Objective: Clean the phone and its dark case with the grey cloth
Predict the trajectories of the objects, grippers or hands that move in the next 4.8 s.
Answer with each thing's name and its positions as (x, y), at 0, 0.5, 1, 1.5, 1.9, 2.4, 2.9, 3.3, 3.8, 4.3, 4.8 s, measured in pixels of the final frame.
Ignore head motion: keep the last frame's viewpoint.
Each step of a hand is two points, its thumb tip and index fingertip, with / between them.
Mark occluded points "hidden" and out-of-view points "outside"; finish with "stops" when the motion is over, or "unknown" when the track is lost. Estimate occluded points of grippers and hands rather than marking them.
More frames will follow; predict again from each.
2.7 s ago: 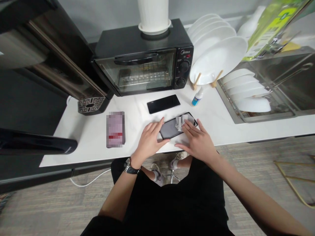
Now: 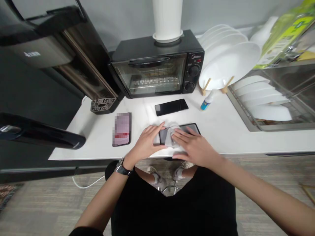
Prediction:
dark translucent phone case: (180, 135) (180, 135) (180, 135) (180, 134) (183, 134) (176, 137) (180, 138) (172, 134) (165, 129) (171, 133) (180, 139)
grey cloth: (173, 136) (172, 140) (171, 140) (172, 140) (168, 139) (174, 129) (166, 131) (170, 125) (172, 125) (168, 126) (169, 128)
left hand: (165, 145)/(166, 122) (166, 146)/(168, 123) (166, 146)/(168, 123) (167, 147)/(165, 125) (170, 149)/(165, 128) (171, 150)/(161, 123) (172, 147)/(163, 129) (158, 124)/(163, 126) (154, 125)/(159, 128) (157, 129)/(162, 133) (163, 132)/(168, 135)
right hand: (174, 156)/(172, 137) (177, 158)/(168, 143) (179, 157)/(169, 141) (170, 161)/(170, 138) (169, 152)/(167, 139) (175, 130)/(175, 129) (166, 131)/(170, 131) (173, 125)/(170, 128) (177, 124)/(177, 127) (174, 124)/(175, 126) (173, 126)/(174, 127)

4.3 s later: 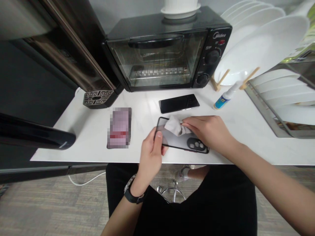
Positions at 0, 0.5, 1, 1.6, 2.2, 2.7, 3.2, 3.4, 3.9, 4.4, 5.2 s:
dark translucent phone case: (182, 136) (193, 144) (195, 142) (186, 144) (183, 146) (183, 143) (184, 144) (189, 148) (188, 133) (188, 135) (198, 155)
grey cloth: (176, 126) (177, 130) (182, 128) (193, 118) (190, 120) (193, 121) (193, 123) (198, 121) (206, 115) (188, 121) (195, 123)
left hand: (164, 130)/(169, 135) (172, 135)/(176, 137) (180, 134)/(183, 132) (184, 150)/(186, 131) (186, 146)/(189, 125) (186, 144)/(183, 121) (186, 142)/(182, 121) (190, 146)/(188, 123) (181, 136)/(176, 120) (180, 133)/(169, 120) (191, 142)/(183, 124)
right hand: (185, 125)/(185, 127) (184, 127)/(184, 128) (187, 124)/(186, 129) (197, 120)/(198, 128) (193, 120)/(199, 127) (196, 122)/(200, 129) (197, 123)/(204, 131) (202, 121)/(205, 130) (209, 117)/(206, 124) (189, 125)/(188, 126) (197, 121)/(205, 135)

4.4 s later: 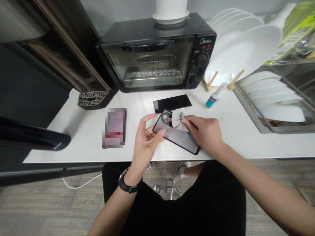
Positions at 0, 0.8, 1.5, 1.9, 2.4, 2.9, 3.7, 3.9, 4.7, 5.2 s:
dark translucent phone case: (178, 132) (187, 150) (178, 139) (186, 127) (179, 140) (175, 146) (177, 144) (170, 126) (182, 131) (181, 134)
grey cloth: (179, 119) (184, 121) (185, 126) (198, 127) (192, 123) (186, 124) (195, 124) (223, 116) (172, 142) (191, 130)
left hand: (170, 130)/(161, 120) (181, 139)/(174, 123) (177, 130)/(171, 113) (180, 144)/(179, 132) (175, 148)/(174, 132) (169, 149)/(172, 134) (171, 146)/(172, 132) (159, 140)/(161, 124) (169, 142)/(171, 145) (173, 143)/(178, 137)
right hand: (180, 123)/(179, 124) (185, 119)/(193, 132) (186, 124)/(193, 137) (202, 119)/(203, 134) (193, 116)/(187, 116) (187, 119)/(195, 130) (194, 118)/(204, 133) (231, 106)/(217, 119) (175, 139)/(166, 127) (193, 123)/(191, 123)

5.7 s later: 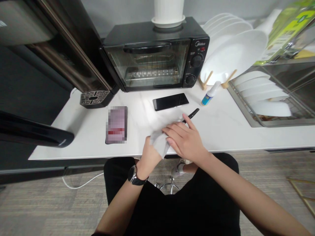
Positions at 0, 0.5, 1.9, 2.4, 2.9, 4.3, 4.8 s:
dark translucent phone case: (182, 123) (180, 125) (181, 124) (178, 128) (177, 130) (180, 130) (185, 125)
grey cloth: (165, 136) (163, 141) (157, 136) (181, 121) (180, 128) (188, 124) (168, 138)
left hand: (165, 140)/(168, 143) (165, 137)/(166, 144) (163, 137)/(165, 144) (170, 134)/(172, 135) (169, 135)/(172, 137) (173, 137)/(177, 134) (167, 137)/(168, 143)
right hand: (167, 138)/(161, 132) (164, 134)/(160, 129) (159, 135)/(155, 132) (185, 113)/(180, 117) (185, 119)/(184, 122) (189, 118)/(186, 121) (171, 135)/(167, 130)

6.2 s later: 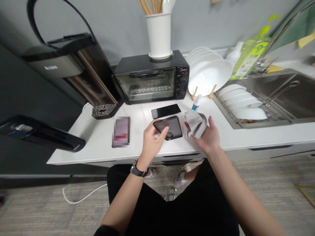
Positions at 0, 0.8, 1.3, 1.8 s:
grey cloth: (195, 124) (204, 115) (162, 132) (173, 122)
left hand: (168, 127)/(167, 127) (172, 124)/(172, 127) (171, 132)/(172, 134) (170, 131)/(171, 137)
right hand: (208, 115)/(195, 116) (212, 112)/(205, 123) (161, 129)/(161, 127) (162, 124)/(173, 116)

